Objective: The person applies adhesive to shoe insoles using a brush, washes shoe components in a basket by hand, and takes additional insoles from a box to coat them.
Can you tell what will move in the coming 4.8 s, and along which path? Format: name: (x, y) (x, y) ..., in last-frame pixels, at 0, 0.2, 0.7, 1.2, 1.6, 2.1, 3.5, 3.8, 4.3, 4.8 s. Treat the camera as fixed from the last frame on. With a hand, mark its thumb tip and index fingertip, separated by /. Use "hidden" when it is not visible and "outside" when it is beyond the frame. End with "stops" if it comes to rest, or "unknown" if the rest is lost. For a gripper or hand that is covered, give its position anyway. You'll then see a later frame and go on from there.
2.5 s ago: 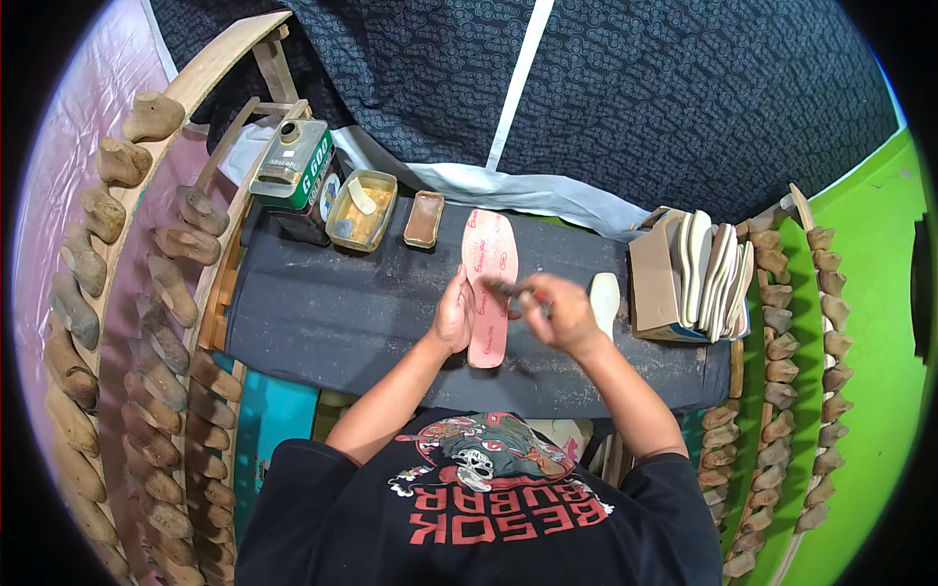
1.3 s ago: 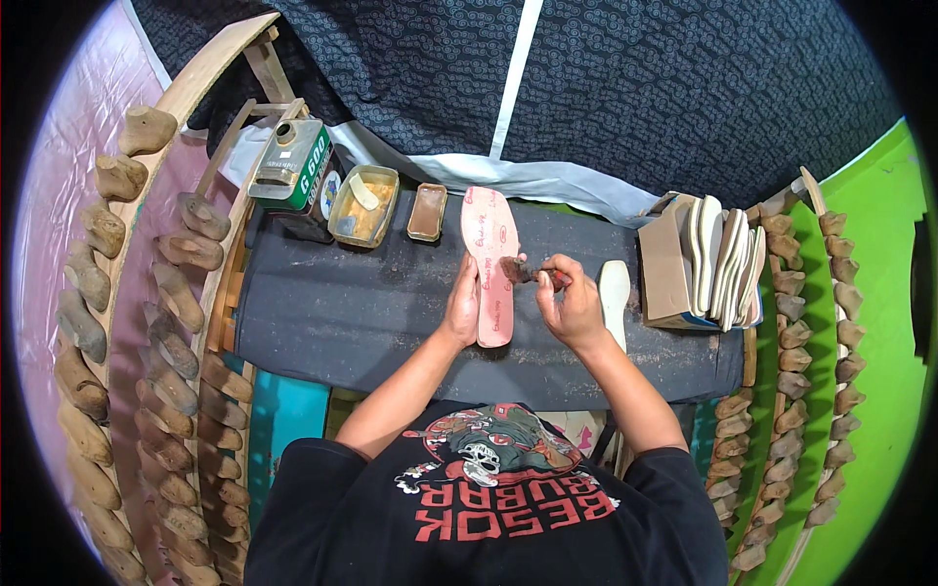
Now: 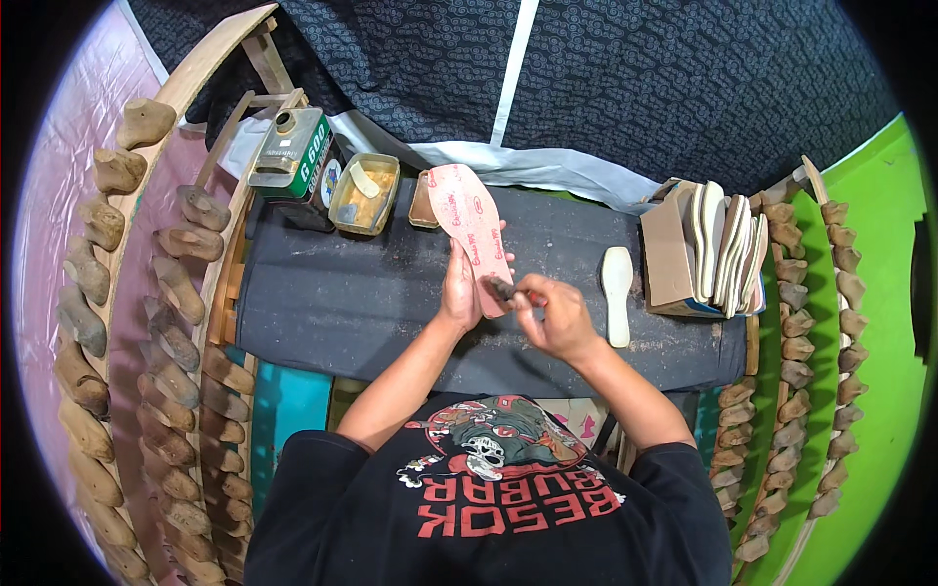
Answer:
pink and white insole: (476, 239) (471, 238) (458, 240) (450, 245) (458, 235) (463, 233) (473, 243) (475, 246) (501, 250) (527, 270)
red-handled glue brush: (514, 294) (528, 269) (517, 266) (512, 288) (520, 290) (534, 284) (538, 299) (520, 321) (538, 299) (553, 231)
left hand: (451, 237)/(490, 218) (446, 237)/(483, 215) (430, 238)/(467, 215) (434, 246)/(469, 227) (439, 240)/(476, 222) (443, 239)/(481, 220) (453, 244)/(489, 229) (455, 247)/(489, 233) (482, 248)/(520, 244) (509, 265)/(528, 249)
right hand: (519, 295)/(525, 281) (528, 275)/(536, 261) (516, 275)/(524, 262) (509, 297)/(513, 284) (523, 297)/(528, 284) (539, 290)/(549, 277) (541, 304)/(549, 291) (527, 324)/(533, 312) (549, 300)/(555, 288) (557, 244)/(564, 228)

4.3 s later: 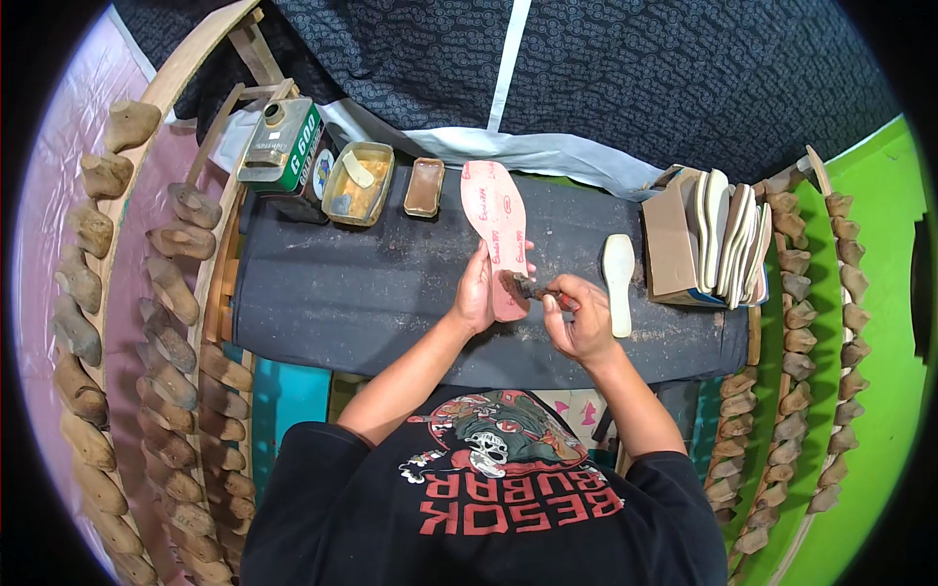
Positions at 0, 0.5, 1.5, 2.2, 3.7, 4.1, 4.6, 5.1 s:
pink and white insole: (500, 239) (526, 259) (450, 272) (389, 292) (454, 366) (414, 440) (394, 501) (377, 516)
red-handled glue brush: (538, 292) (554, 220) (453, 152) (420, 208) (414, 220) stops
left hand: (480, 238)/(519, 233) (508, 255)/(527, 237) (430, 274)/(447, 251) (366, 294)/(379, 270) (432, 399)/(413, 365) (392, 477)/(384, 452) (382, 533)/(368, 523) (380, 540)/(375, 534)
right hand: (550, 293)/(556, 281) (558, 234)/(565, 218) (469, 159)/(469, 150) (434, 228)/(421, 208) (512, 395)/(489, 369) (476, 427)/(444, 421) (431, 487)/(400, 490) (385, 496)/(373, 500)

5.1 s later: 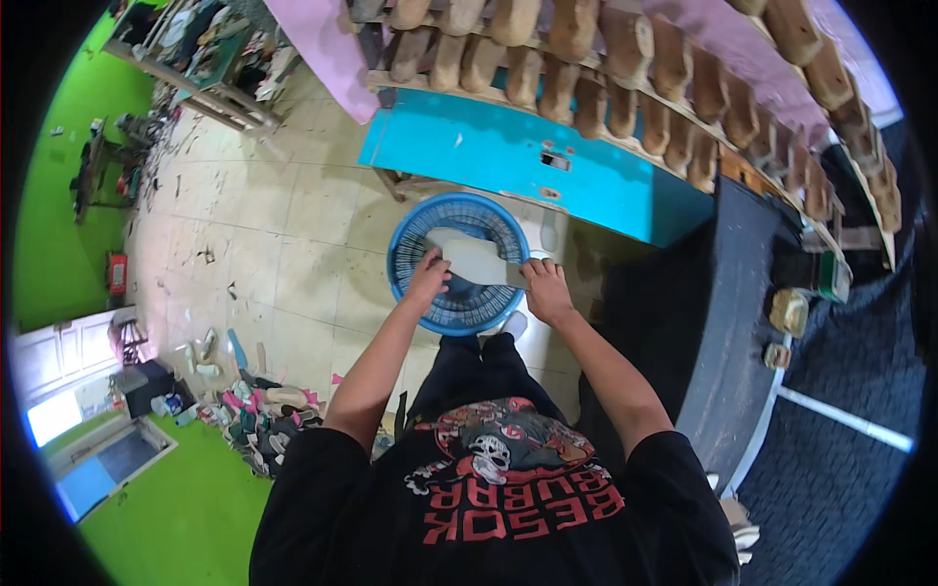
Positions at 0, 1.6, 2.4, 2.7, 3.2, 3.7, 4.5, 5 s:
pink and white insole: (478, 264) (458, 253) (455, 249) (455, 249) (455, 249) (455, 249) hidden hidden
left hand: (447, 265)/(441, 254) (449, 277)/(439, 248) (441, 274)/(434, 248) (443, 305)/(451, 284) (456, 280)/(468, 261) (544, 357)/(564, 344) (687, 440)/(696, 442) (680, 456)/(691, 458)
right hand: (531, 289)/(521, 271) (487, 285)/(481, 260) (455, 298)/(454, 289) (500, 338)/(511, 328) outside outside (671, 485)/(672, 492) (669, 472)/(675, 485)

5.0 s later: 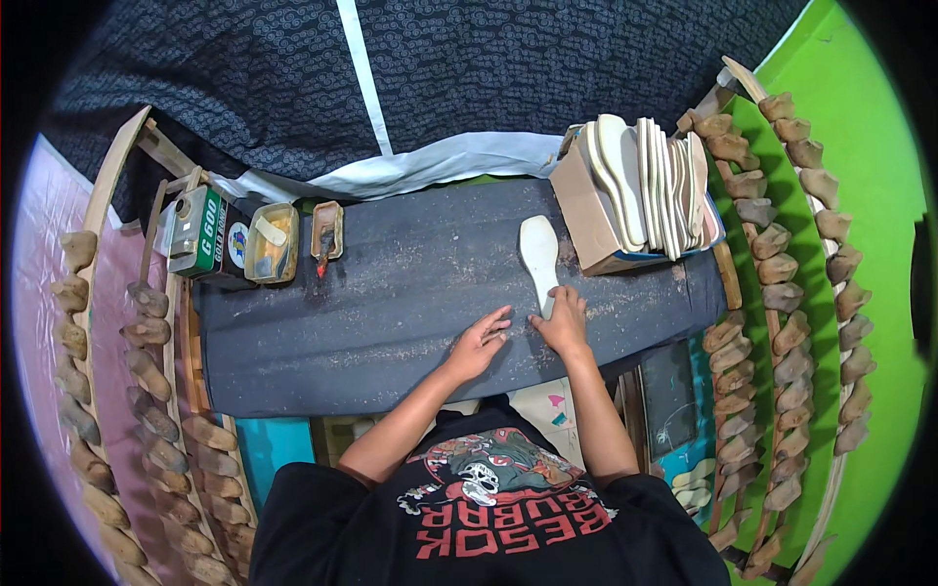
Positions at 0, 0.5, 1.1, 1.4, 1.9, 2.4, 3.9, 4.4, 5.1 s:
red-handled glue brush: (324, 252) (324, 252) (324, 252) (324, 252) (324, 252) (328, 250) (339, 212) (435, 244) (476, 240)
pink and white insole: (541, 264) (550, 265) (511, 284) (464, 305) (377, 333) (335, 351) (330, 345) (377, 323) (450, 307)
left hand: (502, 338)/(505, 307) (521, 294)/(511, 270) (514, 306)/(502, 270) (457, 310)/(454, 291) (362, 339)/(394, 333) (322, 356)/(354, 352) (306, 341)/(335, 319) (354, 316)/(381, 297) (412, 285)/(462, 274)
right hand: (535, 320)/(554, 294) (550, 304)/(560, 285) (525, 285)/(529, 266) (476, 287)/(481, 277) (400, 284)/(395, 253) (340, 264)/(329, 244) (347, 207)/(351, 200) (464, 231)/(465, 231) (487, 231)/(489, 228)

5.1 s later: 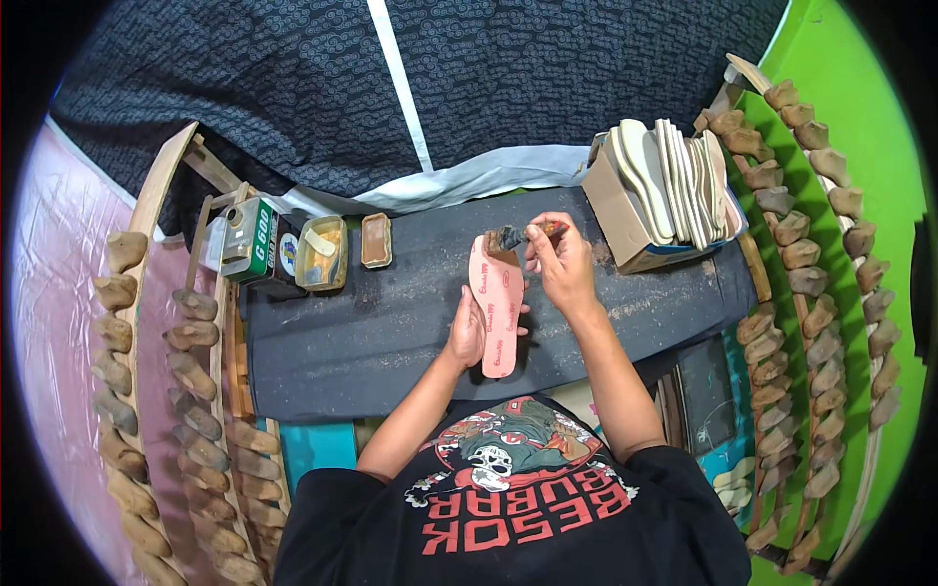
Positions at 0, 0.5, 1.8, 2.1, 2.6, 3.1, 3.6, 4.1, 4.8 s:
red-handled glue brush: (525, 234) (533, 226) (537, 245) (542, 247) (525, 257) (535, 262) (561, 257) (557, 250) (539, 234)
pink and white insole: (498, 305) (505, 303) (515, 295) (519, 295) (509, 297) (511, 307) (519, 306) (517, 296) (499, 289)
left hand: (463, 284)/(508, 274) (471, 285)/(512, 272) (487, 272)/(527, 269) (489, 270)/(531, 265) (479, 270)/(522, 265) (478, 279)/(513, 266) (487, 281)/(526, 267) (485, 273)/(521, 256) (464, 267)/(501, 248)
right hand: (533, 227)/(534, 226) (531, 222)/(531, 221) (548, 235)/(554, 231) (550, 242)/(556, 236) (537, 245)/(539, 242) (540, 252)/(545, 248) (569, 249)/(576, 244) (559, 245)/(566, 237) (535, 237)/(540, 232)

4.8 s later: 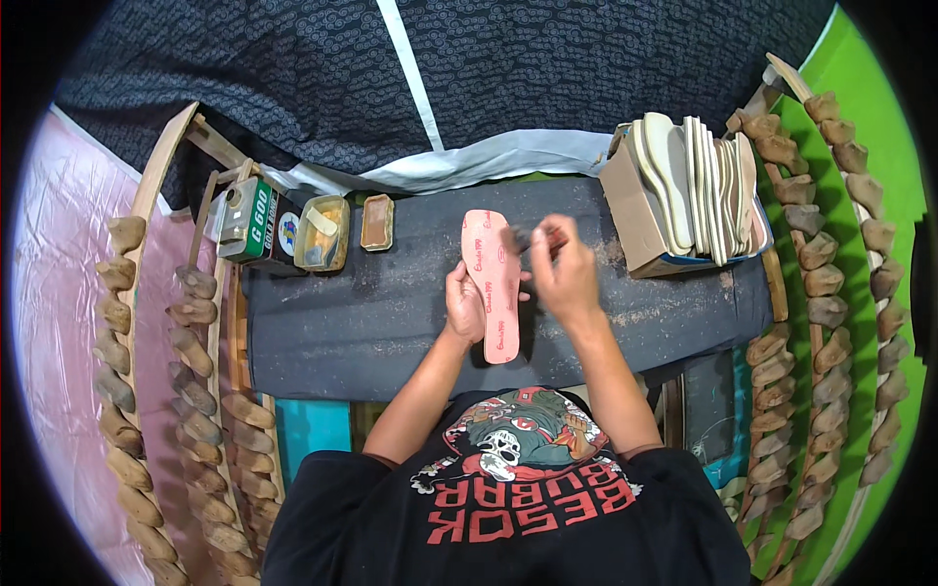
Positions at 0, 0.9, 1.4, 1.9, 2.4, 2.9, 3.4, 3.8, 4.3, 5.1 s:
red-handled glue brush: (535, 237) (381, 202) (386, 196) (422, 227) (434, 261) (451, 263) (466, 262) (468, 273) (467, 274) (473, 278)
pink and white insole: (495, 286) (397, 325) (377, 330) (407, 286) (426, 263) (431, 258) (444, 257) (457, 262) stops
left hand: (459, 260)/(501, 242) (363, 319)/(387, 288) (340, 331)/(362, 296) (374, 284)/(405, 253) (395, 261)/(430, 232) (397, 256)/(435, 228) (410, 253)/(451, 225) (426, 253)/(464, 227) stops
right hand: (534, 237)/(540, 231) (383, 200)/(386, 194) (383, 192)/(391, 189) (438, 200)/(433, 206) (443, 249)/(444, 246) (456, 255)/(457, 252) (484, 248)/(481, 246) (481, 262)/(479, 254) (483, 263)/(478, 257) (485, 266)/(483, 262)

